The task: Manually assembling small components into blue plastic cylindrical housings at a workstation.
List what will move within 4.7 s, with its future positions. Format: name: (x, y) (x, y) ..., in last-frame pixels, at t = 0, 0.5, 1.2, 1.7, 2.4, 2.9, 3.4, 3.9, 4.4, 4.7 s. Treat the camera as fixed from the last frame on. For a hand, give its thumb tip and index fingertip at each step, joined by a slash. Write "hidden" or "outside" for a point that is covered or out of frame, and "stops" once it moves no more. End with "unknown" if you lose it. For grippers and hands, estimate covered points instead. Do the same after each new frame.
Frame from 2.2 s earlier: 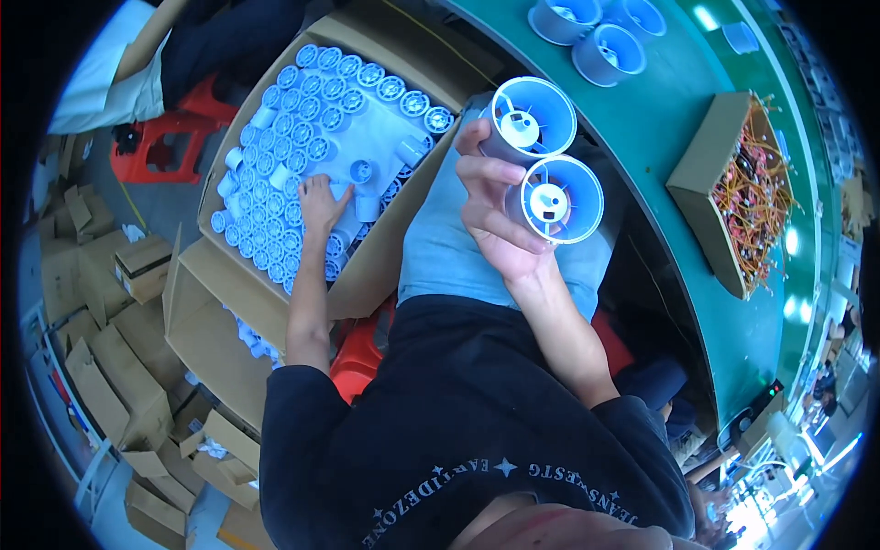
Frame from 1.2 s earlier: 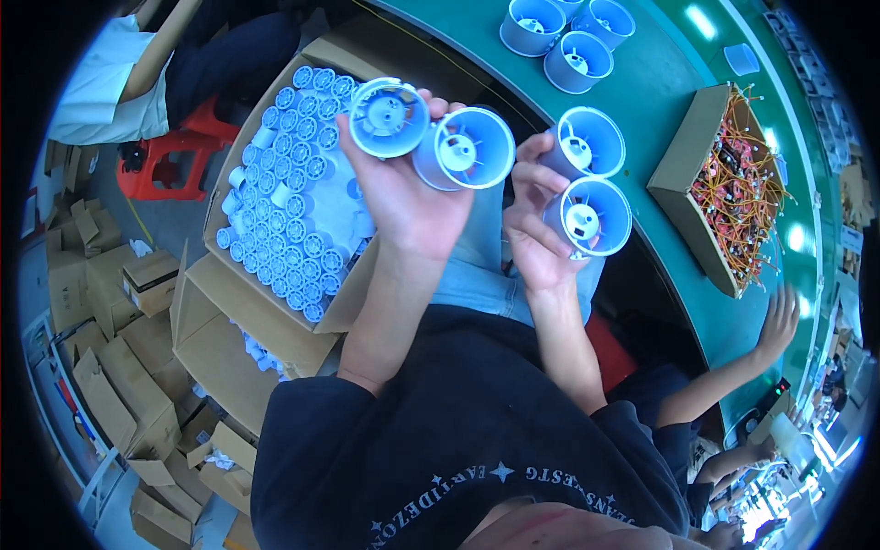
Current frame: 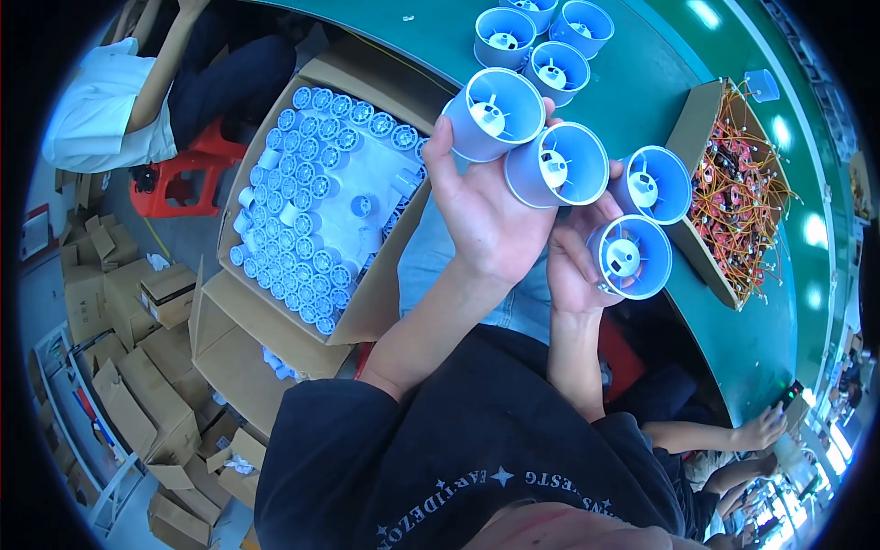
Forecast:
blue plastic cylindrical housing: (652, 186) (652, 149) (626, 86) stops
blue plastic cylindrical housing: (630, 257) (615, 191) (627, 157) (567, 218) (422, 251) (261, 386) hidden hidden hidden hidden
blue plastic cylindrical housing: (495, 113) (541, 141) (581, 181) (509, 77) (519, 60) stops
blue plastic cylindrical housing: (557, 165) (587, 119) (573, 96) stops
blue plastic cylindrical housing: hidden hidden hidden hidden hidden (391, 190) (427, 158) (412, 199) (462, 206) (546, 216)
blue plastic cylindrical housing: (363, 206) (363, 206) (363, 206) (363, 206) (363, 206) (363, 206) (363, 206) (363, 206) (362, 225) (437, 251)
blue plastic cylindrical housing: hidden hidden hidden hidden (363, 244) (363, 244) (369, 227) (375, 211) (341, 178) (452, 178)
left hand: (428, 123)/(516, 91) (532, 166)/(501, 92) (573, 204)/(531, 125) (524, 110)/(478, 45) (431, 304)/(364, 226) (261, 376)/(258, 392) (393, 233)/(364, 218) (393, 215)/(373, 195) (329, 205)/(361, 183) (400, 190)/(460, 191)
right hand: (659, 240)/(618, 163) (664, 192)/(642, 134) (634, 183)/(615, 142) (604, 250)/(585, 187) (486, 252)/(423, 216) (403, 228)/(403, 203) (428, 171)/(431, 146) (417, 216)/(427, 172) (456, 234)/(488, 172) (514, 250)/(578, 183)

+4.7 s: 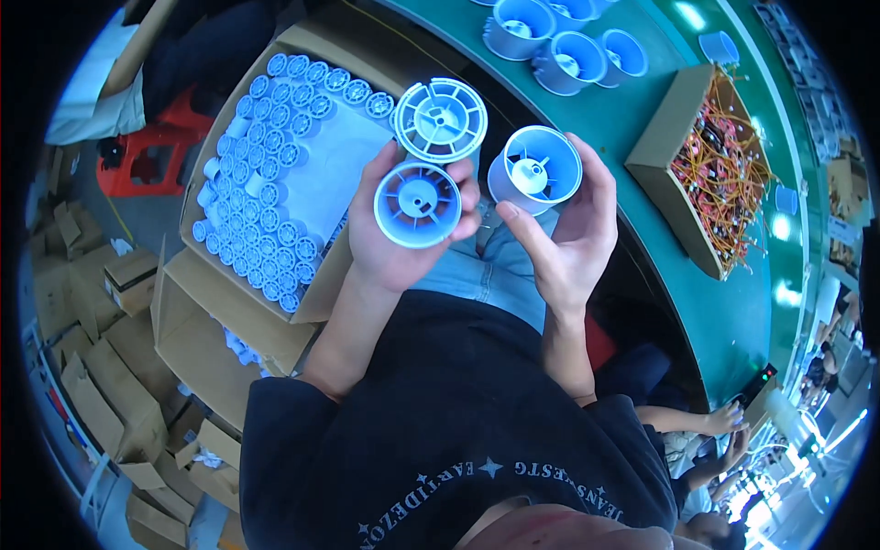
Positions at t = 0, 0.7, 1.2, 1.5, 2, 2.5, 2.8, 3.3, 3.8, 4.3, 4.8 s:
blue plastic cylindrical housing: (538, 169) (589, 127) (638, 53) stops
blue plastic cylindrical housing: (417, 205) (462, 185) (463, 178) (475, 197) (510, 146) (523, 143) (530, 77) (556, 23) stops
blue plastic cylindrical housing: (440, 121) (522, 136) (509, 133) (541, 171) (588, 184) (598, 180) (597, 130) (606, 70) stops
small cardboard box of wired components: (703, 168) (703, 168) (703, 168) (703, 168) (703, 168) (703, 168) (703, 168) (703, 168) (714, 169) (715, 181) (715, 181)
left hand: (377, 142)/(444, 142) (502, 181)/(497, 155) (494, 178)/(483, 162) (511, 215)/(507, 184) (393, 187)/(488, 90) (474, 181)/(478, 95) (554, 123)/(491, 50) (543, 79)/(518, 37) (509, 205)/(503, 184) (426, 236)/(400, 192) (348, 300)/(356, 288)
right hand: (498, 209)/(567, 142) (559, 139)/(620, 121) (567, 123)/(649, 103) (506, 213)/(581, 134) (531, 228)/(602, 165) (535, 209)/(618, 164) (553, 140)/(620, 131) (566, 122)/(635, 119) (679, 242)/(692, 240) (712, 228)/(725, 225) (728, 166)/(735, 169)

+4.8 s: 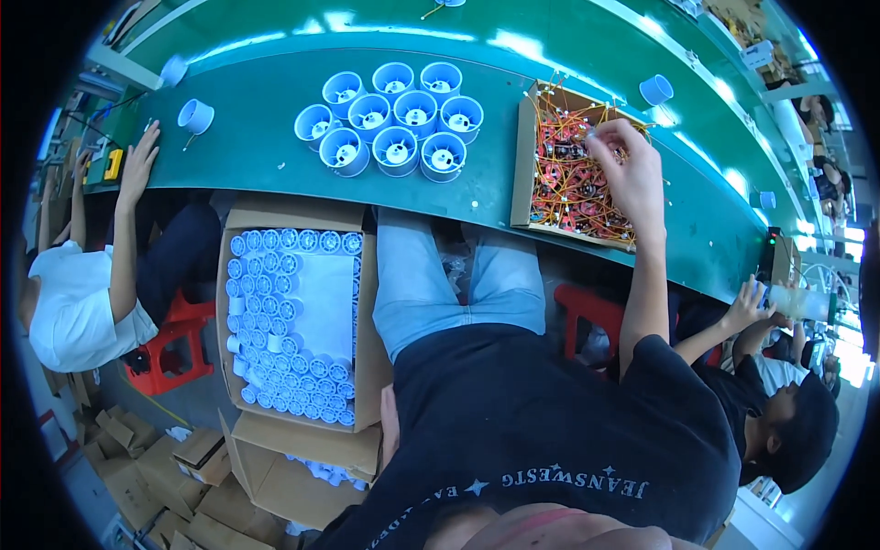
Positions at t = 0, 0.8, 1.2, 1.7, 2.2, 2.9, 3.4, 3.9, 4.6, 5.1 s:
blue plastic cylindrical housing: (443, 157) (443, 157) (443, 157) (468, 218) (467, 243) (460, 212) (452, 208) (442, 213) (443, 225) (455, 238)
small red motor component with orange wires: hidden hidden hidden (549, 270) (525, 250) (499, 225) (469, 220) (452, 224) (449, 225) (452, 237)
left hand: (388, 394)/(390, 382) (469, 175)/(418, 158) (473, 187)/(426, 164) (488, 247)/(433, 184) (470, 281)/(446, 188) (363, 216)/(433, 156) (390, 190)/(443, 159) (384, 179)/(435, 156) (381, 176)/(447, 182) (403, 184)/(455, 211)
right hand: (594, 143)/(603, 138) (613, 201)/(619, 185) (633, 205)/(646, 186) (530, 277)/(545, 248) (510, 267)/(522, 235) (481, 241)/(493, 205) (461, 236)/(477, 208) (453, 235)/(460, 211) (451, 240)/(454, 219) (459, 251)/(459, 240)

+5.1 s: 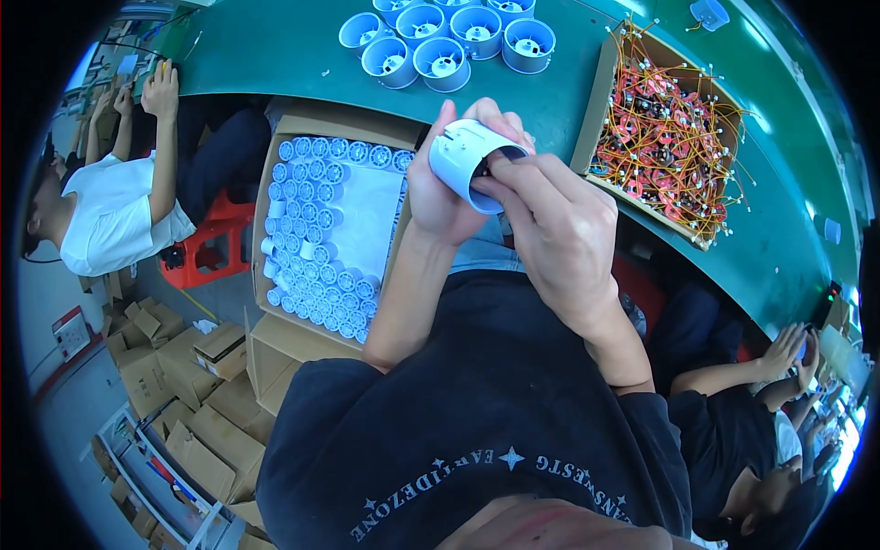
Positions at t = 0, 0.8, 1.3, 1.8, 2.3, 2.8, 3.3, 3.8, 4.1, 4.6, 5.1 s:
blue plastic cylindrical housing: (389, 62) (389, 62) (389, 62) (389, 62) (389, 62) (389, 62) (389, 62) (390, 74) (433, 113) (506, 141) (500, 147)
blue plastic cylindrical housing: (476, 164) (446, 159) (342, 175) (328, 215) (393, 181) (380, 152) (232, 14) (232, 14) hidden hidden hidden
small red motor component with orange wires: (487, 168) (473, 152) hidden hidden hidden (435, 152) hidden hidden hidden hidden hidden
small red motor component with orange wires: hidden hidden hidden hidden hidden hidden hidden hidden (683, 113) (677, 109) (603, 220)
left hand: (442, 101)/(497, 138) (414, 137)/(476, 141) (430, 153)/(406, 115) (443, 197)/(434, 118) (468, 205)/(463, 133) (414, 142)/(410, 120) (229, 47)/(223, 63) (421, 85)/(374, 64) (466, 135)/(409, 89) (458, 156)/(498, 89) (445, 133)/(513, 81)
right hand: (493, 186)/(494, 172) (472, 188)/(471, 105) (432, 189)/(411, 121) (452, 200)/(444, 148) (469, 200)/(479, 149) (450, 188)/(469, 135) (665, 162)/(674, 152) (634, 137)/(641, 122) (687, 116)/(682, 104) (684, 113)/(680, 94) (607, 221)/(624, 200)

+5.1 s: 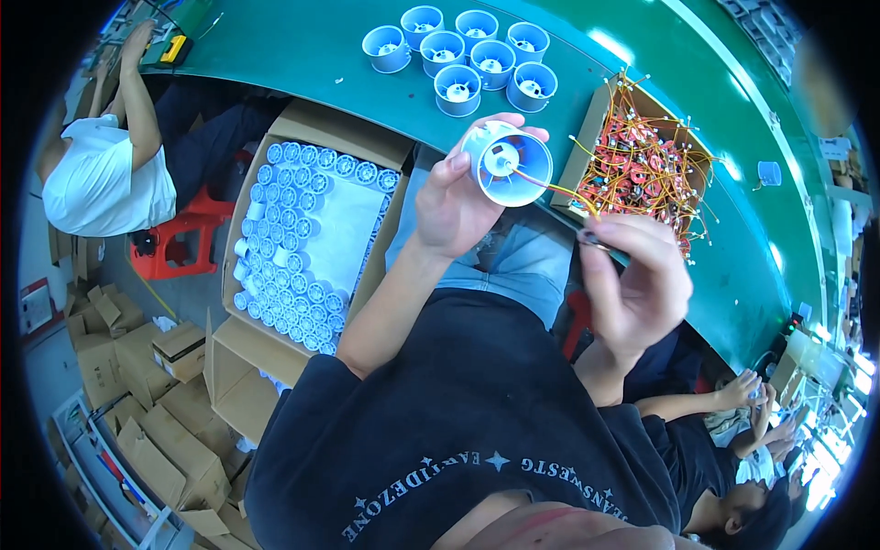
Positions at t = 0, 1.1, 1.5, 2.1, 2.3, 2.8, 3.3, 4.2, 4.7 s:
blue plastic cylindrical housing: (510, 164) (503, 158) (503, 160) (489, 158) (488, 157) (468, 151) (388, 177) (380, 209) (462, 179)
small red motor component with orange wires: (588, 236) (559, 207) (556, 203) (524, 180) (519, 172) (489, 165) (460, 178) (411, 202) (467, 184)
left hand: (455, 149)/(516, 113) (448, 139)/(510, 115) (449, 141)/(514, 119) (401, 137)/(503, 118) (427, 125)/(510, 116) (435, 126)/(480, 109) (371, 134)/(430, 115) (377, 147)/(420, 152) (467, 181)/(452, 140)
right hand: (591, 239)/(608, 219) (550, 214)/(562, 192) (552, 206)/(565, 185) (519, 194)/(535, 166) (517, 187)/(533, 161) (496, 183)/(502, 153) (460, 171)/(457, 149) (412, 232)/(410, 153) (466, 218)/(467, 139)

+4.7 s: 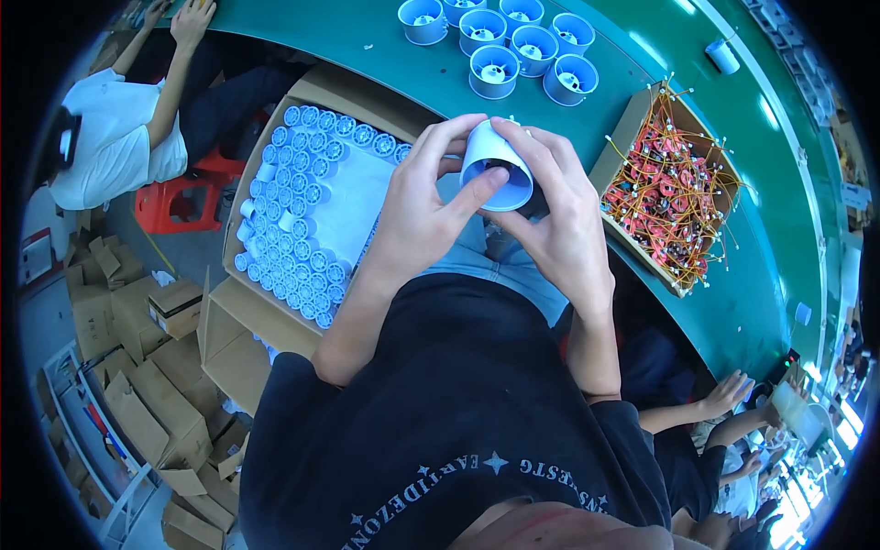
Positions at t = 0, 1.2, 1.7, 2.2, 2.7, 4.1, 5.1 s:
blue plastic cylindrical housing: (496, 165) (458, 175) (474, 211) (337, 14) (337, 0) (337, 0) hidden
blue plastic cylindrical housing: (492, 71) (492, 71) (492, 71) (492, 71) (492, 71) (515, 169) (494, 159)
small red motor component with orange wires: (495, 169) hidden (468, 211) hidden hidden hidden hidden
small red motor component with orange wires: hidden hidden hidden hidden (654, 186) hidden (497, 161)
left hand: (496, 167)/(484, 122) (477, 205)/(490, 131) (469, 220)/(492, 184) outside (508, 94)/(470, 60) (465, 121)/(523, 102) (459, 108)/(508, 114)
right hand: (488, 204)/(501, 123) (480, 210)/(459, 155) (471, 235)/(466, 194) (650, 173)/(655, 158) (651, 189)/(657, 166) (524, 205)/(540, 181) (518, 192)/(548, 172)

